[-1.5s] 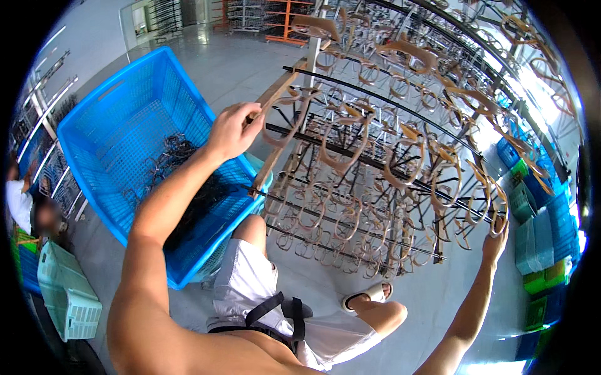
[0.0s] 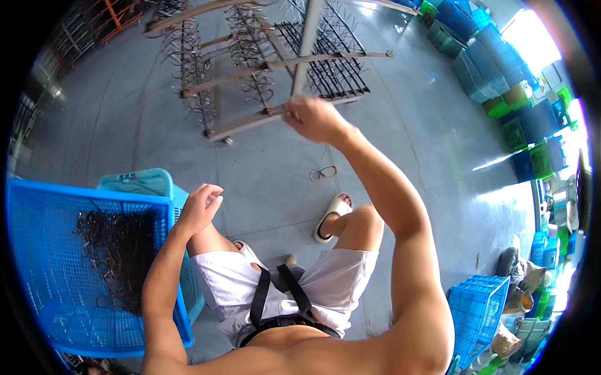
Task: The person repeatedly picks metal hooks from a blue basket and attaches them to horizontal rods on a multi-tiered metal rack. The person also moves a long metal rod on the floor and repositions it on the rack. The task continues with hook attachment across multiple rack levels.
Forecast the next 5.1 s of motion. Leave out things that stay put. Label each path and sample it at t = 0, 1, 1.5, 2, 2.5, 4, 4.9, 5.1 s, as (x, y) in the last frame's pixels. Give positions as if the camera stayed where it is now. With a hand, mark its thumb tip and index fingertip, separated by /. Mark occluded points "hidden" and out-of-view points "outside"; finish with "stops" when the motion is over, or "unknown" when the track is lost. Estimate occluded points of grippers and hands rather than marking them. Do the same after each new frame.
multi-tiered wheeled metal rack: (272, 52) (260, 23) (285, 36) (293, 14) (304, 68) (295, 88) (291, 75) (291, 75)
brown eyeglass frame: (323, 173) (327, 223) (358, 175) (52, 132) hidden hidden hidden hidden
purple rod with hooks: hidden (300, 59) (300, 59) (300, 59) (300, 59) (300, 59) (307, 133) (306, 137)
left hand: (219, 199)/(219, 191) (209, 90)/(208, 97) (204, 91)/(202, 99) (211, 88)/(208, 102) (193, 127)/(189, 137) (178, 157)/(178, 160) (189, 124)/(200, 129) (181, 131)/(188, 133)
right hand: (288, 119)/(291, 114) (332, 223)/(334, 218) (363, 187)/(363, 188) (119, 141)/(113, 124) (422, 164)/(430, 167) (426, 146)/(421, 148) (403, 130)/(394, 133) (401, 130)/(396, 134)

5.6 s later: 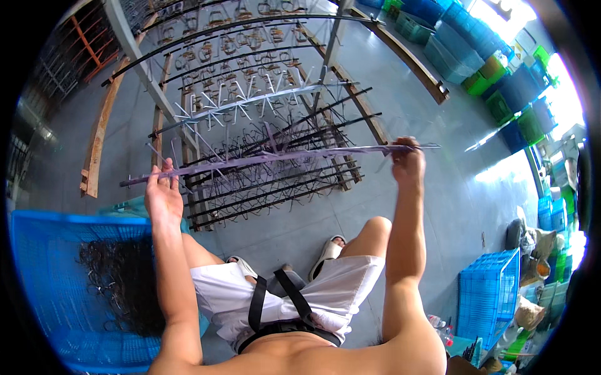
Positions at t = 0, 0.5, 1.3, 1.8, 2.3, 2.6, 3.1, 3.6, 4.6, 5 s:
purple rod with hooks: (279, 157) (408, 219) (393, 254) stops
black rod with hooks: (286, 146) (286, 146) (286, 146) (290, 150) (288, 155) (288, 132) (326, 128) (456, 264) (392, 263) (392, 263)
left hand: (156, 164)/(160, 160) (396, 176)/(394, 177) (198, 178)/(199, 180) (199, 182)/(203, 188) (201, 183)/(197, 191) (217, 175)/(215, 182) (220, 156)/(228, 160) (310, 210)/(317, 212) (222, 160)/(226, 166) (230, 161)/(236, 166)
right hand: (412, 139)/(404, 139) (440, 284)/(438, 282) (412, 263)/(414, 260) (361, 127)/(358, 120) (362, 125)/(358, 121) (322, 107)/(332, 95) (409, 124)/(428, 108) (493, 342)/(497, 346) (374, 174)/(377, 164) (346, 107)/(345, 101)

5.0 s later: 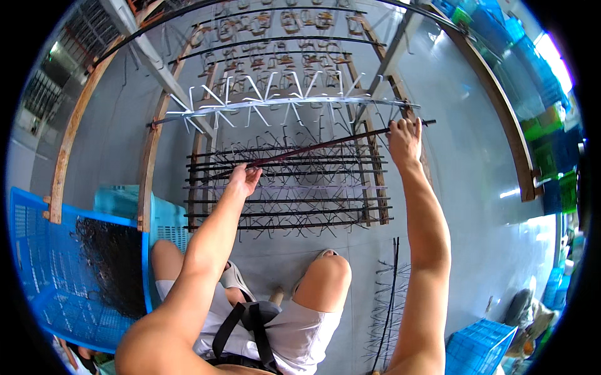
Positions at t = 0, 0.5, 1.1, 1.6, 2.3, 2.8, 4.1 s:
dark red rod with hooks: (315, 147) (320, 171) (346, 205) (426, 351) (391, 308) hidden hidden
white rod with hooks: (282, 101) (282, 101) (282, 101) (282, 101) (282, 101) (282, 101) (384, 296)
left hand: (243, 162)/(249, 170) (247, 163)/(250, 168) (267, 184)/(286, 178) (362, 349)/(368, 351) (165, 177)/(172, 178) (165, 124)/(175, 132) (388, 252)/(383, 258)
right hand: (394, 133)/(394, 125) (412, 172)/(417, 162) (473, 286)/(483, 285) outside (394, 353)/(396, 358) (388, 124)/(376, 131) (404, 365)/(402, 361)

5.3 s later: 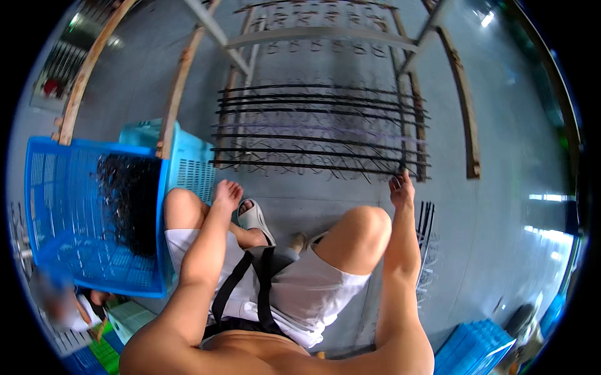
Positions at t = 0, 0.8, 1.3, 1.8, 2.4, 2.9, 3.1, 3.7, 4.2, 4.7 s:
dark brown rod with hooks: (315, 168) (314, 191) (331, 191) (290, 150) (317, 147) (292, 144) (292, 154) (311, 152) (321, 158) (321, 158)
left hand: (223, 178)/(232, 181) (235, 178)/(239, 178) (254, 169)/(258, 171) (190, 139)/(193, 137) (181, 147)/(188, 144) (189, 148)/(195, 147) (193, 164)/(201, 164) (165, 224)/(155, 221) (151, 222)/(146, 223) (140, 241)/(126, 236)
right hand: (406, 170)/(401, 172) (423, 200)/(418, 203) (460, 214)/(457, 213) (465, 183)/(461, 179) (448, 151)/(441, 157) (453, 150)/(451, 159) (469, 165)/(466, 171) (471, 175)/(469, 179) (475, 189)/(473, 189) (160, 224)/(162, 212)

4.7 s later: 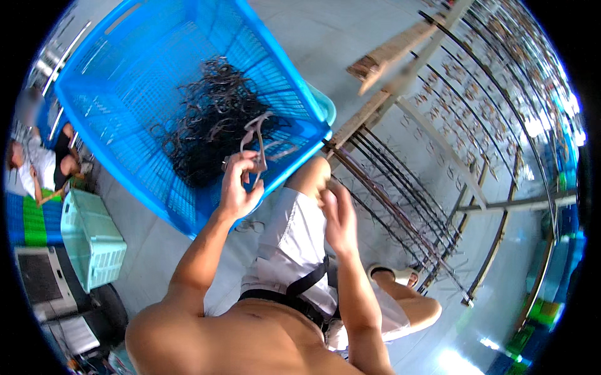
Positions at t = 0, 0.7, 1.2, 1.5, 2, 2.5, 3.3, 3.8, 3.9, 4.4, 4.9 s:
tan eyeglass frame: (255, 141) (487, 322) (478, 286) (479, 285) (481, 284) (482, 290) (478, 280) (480, 290) (478, 285) stops
tan eyeglass frame: (254, 145) (359, 250) (389, 290) (392, 285) (392, 283) (375, 277) (375, 277) (392, 291) (389, 288) (388, 285) hidden
left hand: (260, 181)/(254, 166) (342, 240)/(326, 240) (384, 275)/(387, 270) (387, 267)/(390, 264) (382, 267)/(389, 265) (365, 263)/(378, 261) (369, 264)/(378, 265) (384, 275)/(391, 277) (381, 272)/(389, 274) (382, 269)/(387, 270) unknown
right hand: (326, 194)/(326, 183) (469, 331)/(472, 326) (469, 296)/(469, 291) (471, 296)/(471, 292) (470, 296)/(471, 292) (476, 302)/(473, 299) (476, 292)/(475, 287) stops

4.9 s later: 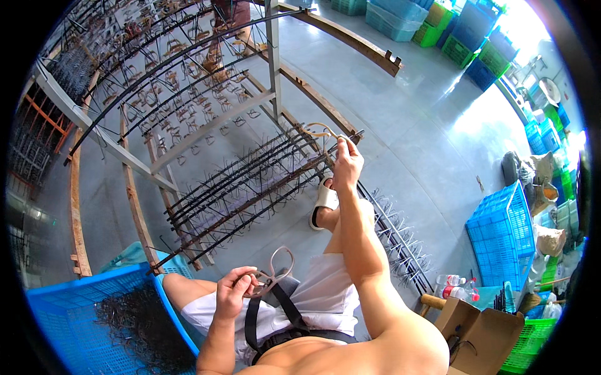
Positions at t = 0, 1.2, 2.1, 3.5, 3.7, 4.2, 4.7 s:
tan eyeglass frame: hidden (273, 269) (261, 233) (299, 155) (294, 157) (296, 153) (297, 153)
tan eyeglass frame: hidden hidden (237, 277) (259, 271) (266, 269) (264, 267) (268, 264)
right hand: (341, 140)/(337, 137) (339, 142)/(337, 140) (276, 248)/(273, 238) (315, 162)/(308, 158) (308, 166)/(304, 159) (308, 162)/(304, 159) (313, 163)/(308, 159)

